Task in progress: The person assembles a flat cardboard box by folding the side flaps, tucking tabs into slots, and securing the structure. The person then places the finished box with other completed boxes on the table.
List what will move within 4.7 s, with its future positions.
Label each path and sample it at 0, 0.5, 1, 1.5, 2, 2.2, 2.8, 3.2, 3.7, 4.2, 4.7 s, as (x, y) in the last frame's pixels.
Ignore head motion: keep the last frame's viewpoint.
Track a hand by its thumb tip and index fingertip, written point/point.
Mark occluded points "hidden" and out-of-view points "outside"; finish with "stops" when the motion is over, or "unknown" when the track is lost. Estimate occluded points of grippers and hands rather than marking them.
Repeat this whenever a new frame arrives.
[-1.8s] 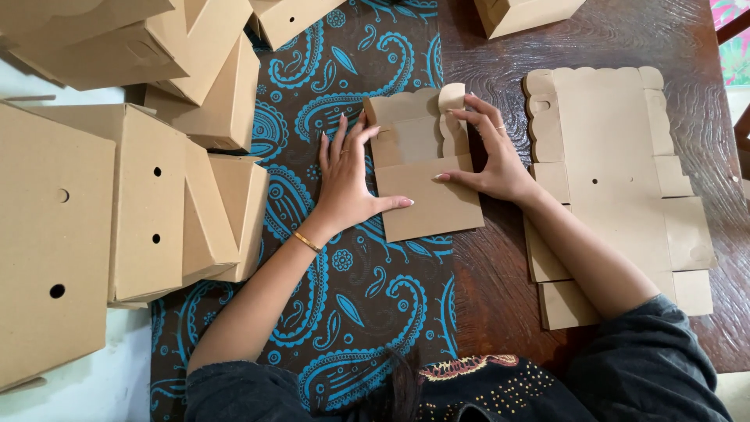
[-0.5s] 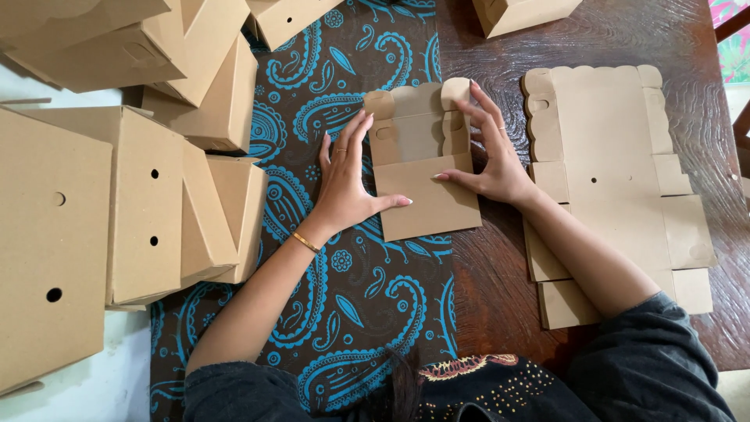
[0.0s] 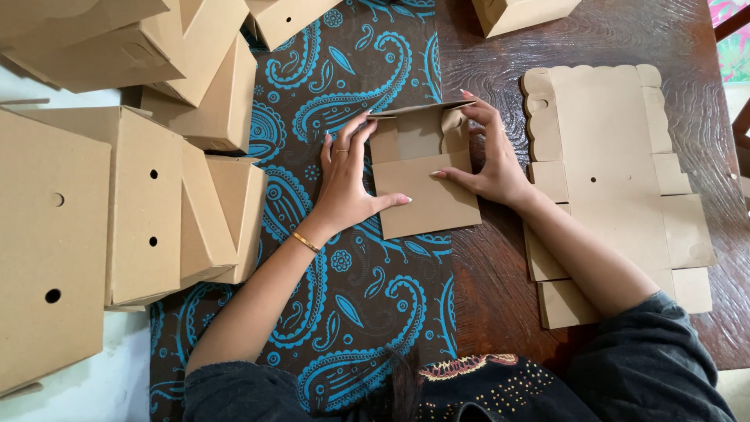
brown cardboard box with scalloped flaps: (423, 170) (424, 172) (424, 173) (423, 166) (419, 164) (419, 164) (423, 164) (421, 159) (417, 154) (416, 164) (416, 167)
left hand: (409, 203)/(378, 124) (410, 206)/(383, 125) (411, 202)/(376, 119) (407, 184)/(392, 133) (417, 204)/(390, 133) (416, 204)/(391, 134) (411, 193)/(382, 118) (356, 141)/(373, 134) (416, 199)/(405, 154) (416, 272)/(426, 216) (392, 307)/(433, 233)
right hand: (434, 176)/(464, 110) (431, 177)/(452, 117) (434, 176)/(452, 111) (437, 166)/(443, 120) (426, 188)/(440, 115) (427, 189)/(441, 116) (465, 160)/(454, 102) (539, 109)/(484, 116) (541, 136)/(483, 132) (562, 129)/(497, 124) (546, 119)/(488, 126)

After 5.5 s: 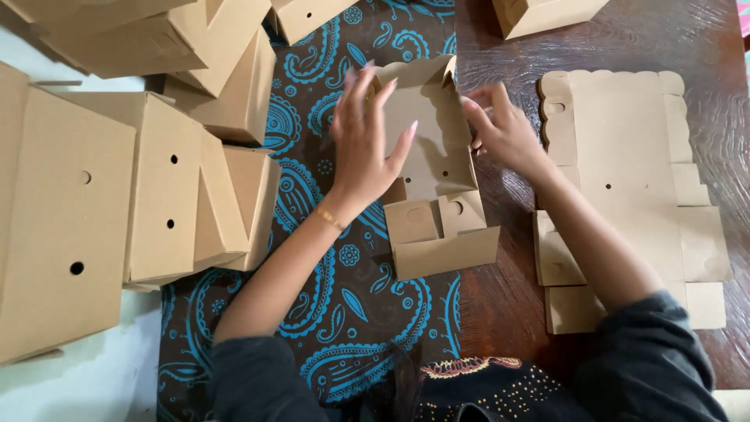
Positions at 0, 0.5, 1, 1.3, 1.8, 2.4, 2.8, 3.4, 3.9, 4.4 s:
brown cardboard box with scalloped flaps: (429, 168) (426, 167) (427, 165) (431, 155) (433, 143) (437, 143) stops
left hand: (415, 125)/(396, 84) (435, 77)/(428, 52) (443, 56)/(429, 65) (463, 48)/(447, 39) (465, 43)/(465, 39) (476, 62)/(476, 45) (478, 62)/(480, 32) (469, 70)/(472, 52) (467, 66)/(469, 49) (472, 63)/(475, 42)
right hand: (464, 105)/(474, 104) (462, 98)/(466, 93) (468, 93)/(474, 98) (473, 75)/(488, 82) (496, 37)/(503, 53) (499, 26)/(506, 43) (497, 35)/(502, 53) (489, 44)/(497, 66) (486, 39)/(497, 59) (489, 39)/(505, 59)

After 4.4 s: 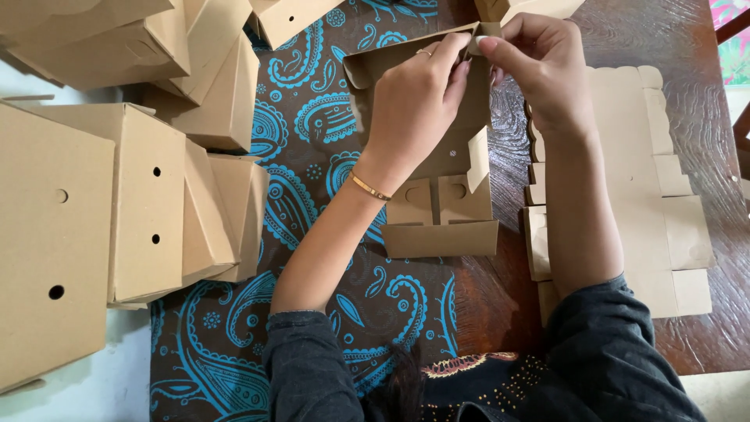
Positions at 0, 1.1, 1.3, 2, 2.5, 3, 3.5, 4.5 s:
brown cardboard box with scalloped flaps: (430, 143) (430, 135) (429, 136) (421, 126) (425, 129) (428, 129) (436, 132) (450, 141)
left hand: (462, 64)/(464, 43) (460, 56)/(466, 30) (457, 58)/(465, 29) (454, 54)/(463, 23) (461, 58)/(474, 29) (473, 70)/(483, 35) (472, 60)/(477, 36) (457, 47)/outside
right hand: (478, 39)/(494, 59) (481, 28)/(498, 51) (476, 32)/(495, 53) (482, 43)/(494, 40) (493, 53)/(488, 9) (483, 58)/(486, 14) (492, 58)/(490, 23) (555, 11)/(546, 21)

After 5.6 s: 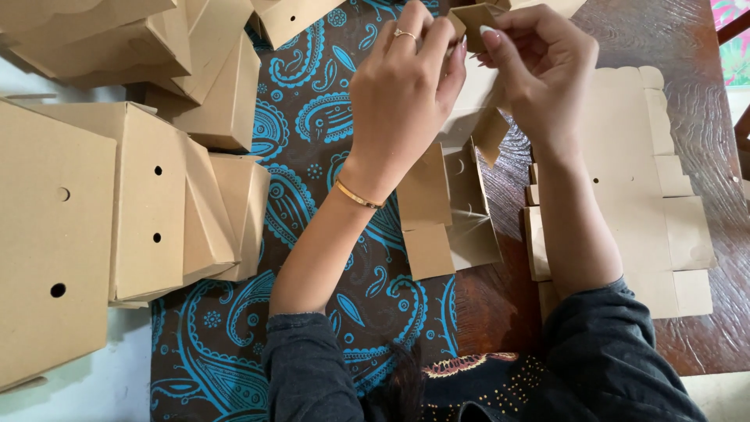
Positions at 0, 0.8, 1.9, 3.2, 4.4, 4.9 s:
brown cardboard box with scalloped flaps: (451, 141) (456, 147) (462, 152) stops
left hand: (456, 42)/(445, 48) (461, 26)/(445, 51) (471, 38)/(459, 59) (481, 42)/(479, 50) (484, 43)/(462, 65) (488, 44)/(457, 55)
right hand: (486, 30)/(492, 29) (469, 41)/(472, 30) (482, 44)/(480, 33) (496, 27)/(496, 18) (501, 42)/(494, 41) (494, 50)/(493, 31)

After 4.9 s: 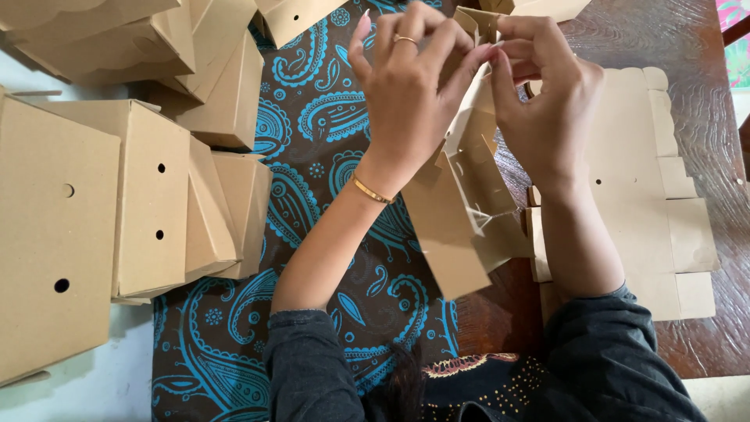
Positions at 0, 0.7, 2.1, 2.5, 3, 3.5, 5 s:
brown cardboard box with scalloped flaps: (466, 147) (474, 139) (462, 82) (474, 88) (467, 66) (486, 78) (450, 95)
left hand: (491, 44)/(460, 55) (475, 54)/(469, 14) (339, 3)/outside (448, 26)/(458, 2) (466, 32)/(454, 22) (440, 37)/outside (476, 76)/(511, 7)
right hand: (498, 49)/(497, 31) (486, 60)/(477, 37) (498, 123)/(517, 21) (487, 116)/(509, 7) (496, 108)/(495, 28) (570, 24)/(609, 52) (522, 46)/(539, 70)

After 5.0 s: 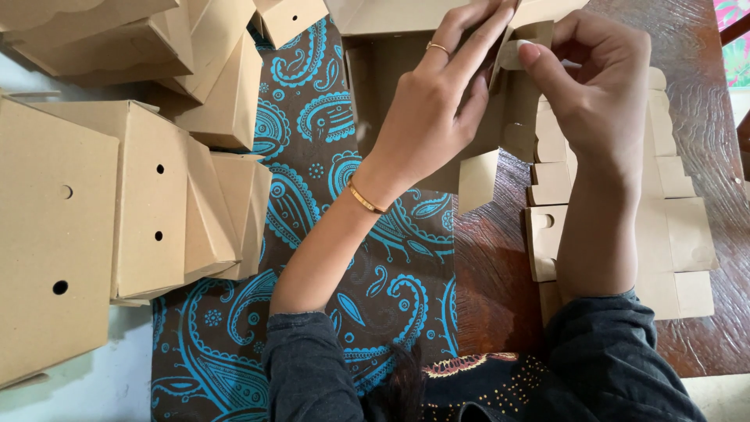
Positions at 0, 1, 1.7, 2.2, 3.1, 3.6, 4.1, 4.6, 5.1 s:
brown cardboard box with scalloped flaps: (451, 94) (444, 94) (437, 94) (445, 96) (517, 88) (492, 82) (498, 100) (506, 100) (515, 106)
left hand: (477, 75)/(512, 5) (481, 67)/(496, 2) (486, 81)/(519, 20) (488, 85)/(527, 20) (471, 35)/outside (470, 39)/outside (516, 120)/(526, 21) (517, 127)/(546, 42) (488, 81)/(505, 26)
right hand: (523, 45)/(540, 69) (526, 25)/(529, 54) (496, 60)/(482, 32) (503, 54)/(502, 33) outside (558, 15)/(543, 21) (561, 4)/(559, 39) outside/(597, 45) (557, 11)/(548, 31)

